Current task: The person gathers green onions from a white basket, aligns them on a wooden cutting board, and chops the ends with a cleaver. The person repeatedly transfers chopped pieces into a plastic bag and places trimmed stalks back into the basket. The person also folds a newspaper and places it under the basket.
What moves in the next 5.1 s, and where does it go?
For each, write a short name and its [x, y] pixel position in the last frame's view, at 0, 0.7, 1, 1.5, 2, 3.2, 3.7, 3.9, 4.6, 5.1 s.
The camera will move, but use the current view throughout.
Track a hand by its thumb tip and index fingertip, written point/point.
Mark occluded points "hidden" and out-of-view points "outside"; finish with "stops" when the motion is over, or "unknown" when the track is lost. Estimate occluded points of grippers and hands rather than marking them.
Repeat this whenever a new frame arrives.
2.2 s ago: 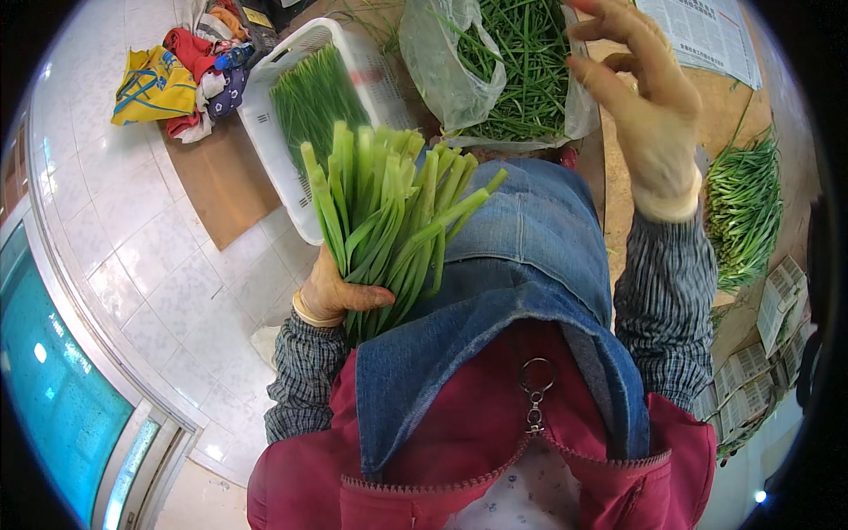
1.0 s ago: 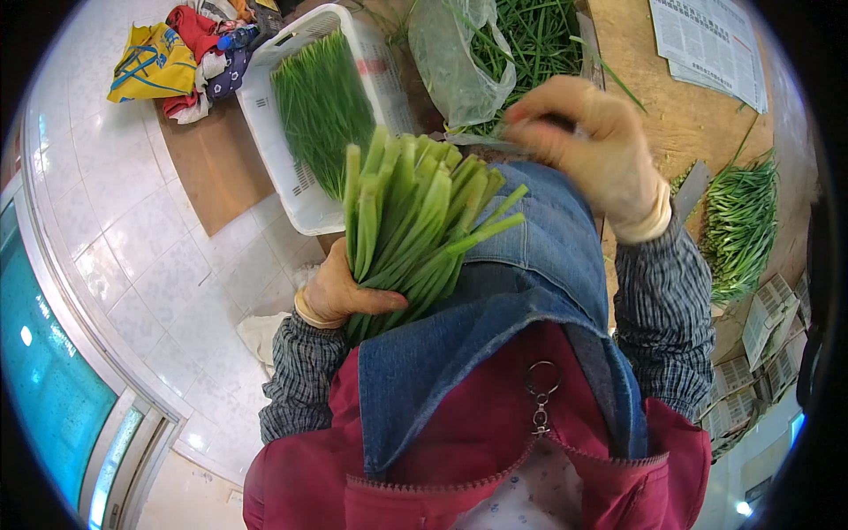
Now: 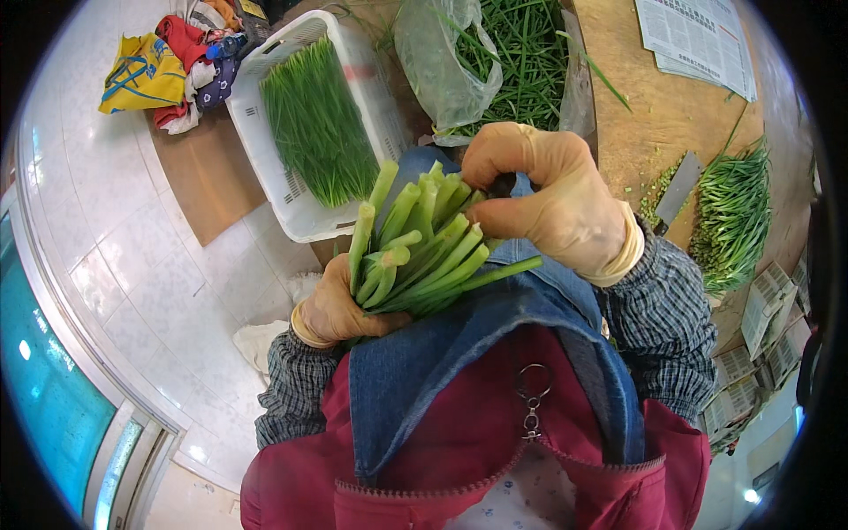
bunch of trimmed green onions: [417, 252] [426, 233] [429, 233] [410, 223] [415, 223] [276, 116] [291, 95] [295, 96] [290, 101] hidden
left hand: [408, 332]/[400, 239] [419, 312]/[426, 244] [416, 311]/[420, 249] [394, 294]/[401, 233] [382, 273]/[378, 230] [278, 119]/[280, 111] [283, 90]/[280, 92] [272, 93]/[265, 96] [286, 83]/[267, 84] [281, 95]/[263, 99]
right hand: [476, 224]/[472, 196] [471, 212]/[472, 177] [550, 59]/[538, 65] [391, 179]/[380, 142] [387, 135]/[395, 131] [264, 113]/[272, 112] [279, 85]/[295, 79] [288, 80]/[307, 74] [286, 81]/[277, 66] [289, 83]/[279, 77]

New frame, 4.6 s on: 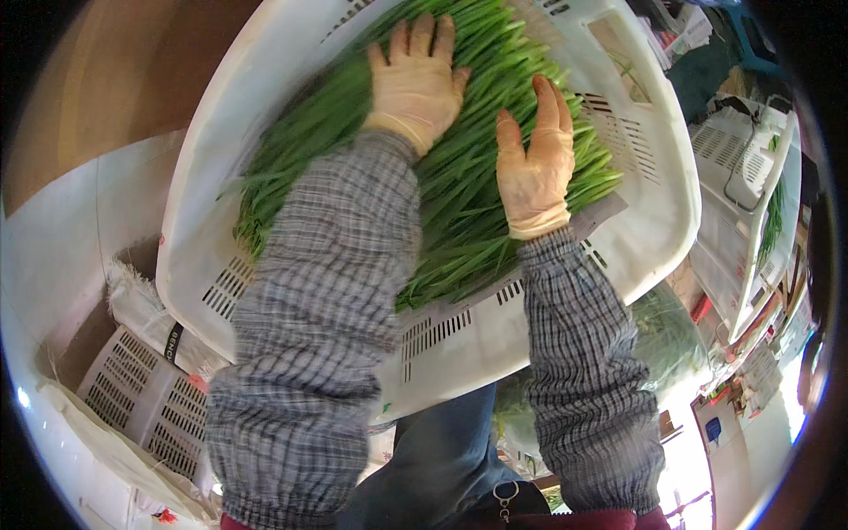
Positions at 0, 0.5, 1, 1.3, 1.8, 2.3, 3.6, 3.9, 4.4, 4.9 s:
left hand: [462, 69]/[447, 17] [430, 70]/[398, 18] [451, 96]/[417, 43] [361, 170]/[324, 124] [236, 220]/[225, 208] [264, 254]/[259, 241] [266, 216]/[273, 210] [240, 232]/[247, 224] [132, 299]/[134, 279] [270, 184]/[273, 180]
right hand: [502, 116]/[539, 79] [456, 67]/[463, 31] [448, 36]/outside [441, 36]/outside [455, 28]/outside [413, 46]/outside unknown

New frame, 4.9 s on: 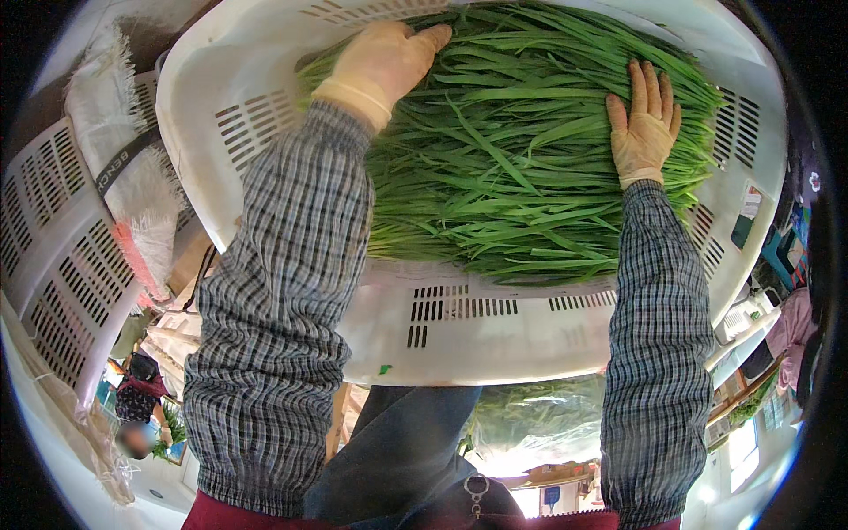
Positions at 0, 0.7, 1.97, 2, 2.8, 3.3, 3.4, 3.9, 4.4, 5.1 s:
newspaper with red masthead: hidden hidden hidden hidden hidden hidden hidden hidden [540, 490] [522, 479]
left hand: [426, 44]/[419, 43] [126, 77]/[159, 60] [515, 87]/[513, 47] [532, 109]/[531, 60] [464, 242]/[463, 205] [420, 279]/[422, 262] [431, 301]/[431, 279] [413, 365]/[422, 353] [492, 449]/[498, 444] [520, 451]/[526, 452]
right hand: [609, 93]/[633, 60] [609, 92]/[632, 59] [608, 93]/[632, 60] [608, 92]/[631, 59] [609, 90]/[632, 58] [620, 83]/[643, 56] [649, 94]/[678, 65] [460, 424]/[467, 418] [480, 479]/[481, 474] [450, 472]/[452, 466]

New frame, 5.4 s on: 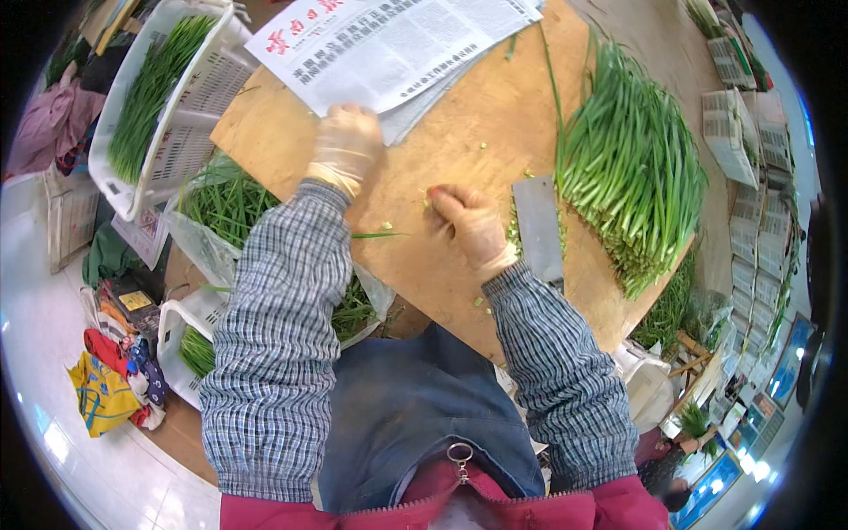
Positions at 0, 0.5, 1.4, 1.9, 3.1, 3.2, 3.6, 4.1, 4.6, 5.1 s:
newspaper with red masthead: [391, 42] [414, 168] [361, 199] [359, 216] [342, 281] [366, 263] [412, 227] [456, 191] [516, 196] [569, 231]
left hand: [366, 134]/[360, 125] [284, 189]/[267, 185] [395, 268]/[387, 238] [389, 264]/[388, 236] [220, 272]/[215, 251] [196, 251]/[191, 234] [185, 107]/[189, 97] [449, 112]/[448, 70] [494, 266]/[503, 255] [545, 248]/[519, 253]
right hand: [435, 194]/[427, 192] [495, 230]/[489, 214] [362, 237]/[385, 214] [384, 234]/[392, 221] [699, 174]/[688, 149] [698, 213]/[690, 195] [528, 339]/[524, 333] [416, 314]/[418, 304] [481, 310]/[485, 287] [533, 279]/[549, 253]

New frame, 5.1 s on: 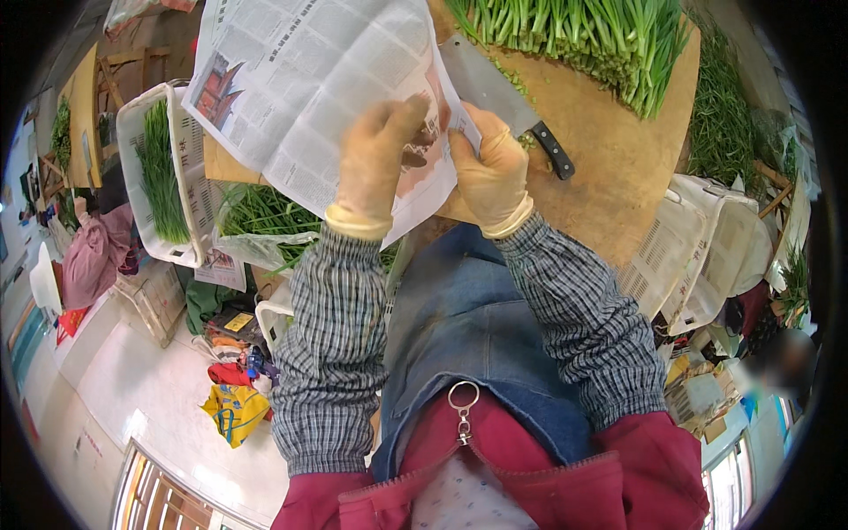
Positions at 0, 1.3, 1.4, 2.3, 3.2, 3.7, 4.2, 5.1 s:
newspaper with red masthead: [325, 93] [322, 111] [324, 112] [334, 116] [314, 187] [330, 176] [338, 177] [333, 172]
left hand: [420, 101]/[424, 117] [432, 94]/[439, 108] [434, 98]/[441, 110] [441, 115]/[438, 119] [86, 236]/[89, 220] [189, 336]/[192, 327] [220, 340]/[227, 336] [275, 336]/[277, 334]
right hand: [459, 133]/[453, 101] [436, 125]/[428, 130] [439, 125]/[428, 130] [447, 134]/[443, 136] [616, 113]/[614, 102] [630, 154]/[636, 145] [511, 134]/[516, 110] [345, 154]/[345, 127]

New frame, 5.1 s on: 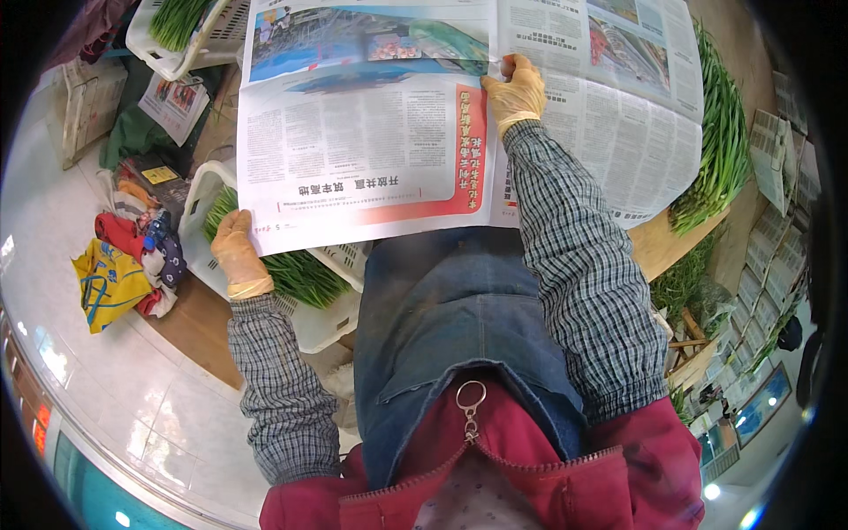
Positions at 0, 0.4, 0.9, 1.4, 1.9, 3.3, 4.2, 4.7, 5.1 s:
newspaper with red masthead: [488, 86] [486, 87] [486, 111] [490, 144] [498, 158] [484, 140] [438, 137] stops
left hand: [246, 208]/[248, 208] [257, 227]/[259, 225] [240, 226]/[245, 228] [241, 227]/[247, 231] [224, 225]/[229, 223] [294, 217]/[307, 200] [319, 212]/[332, 206] [306, 193]/[329, 195] [313, 195]/[335, 194]
right hand: [485, 80]/[505, 61] [494, 82]/[500, 68] [498, 81]/[511, 61] [511, 205]/[512, 217] [526, 224]/[522, 217] [311, 220]/[305, 198] [326, 216]/[330, 179] [332, 218]/[332, 176] [339, 219]/[339, 177]

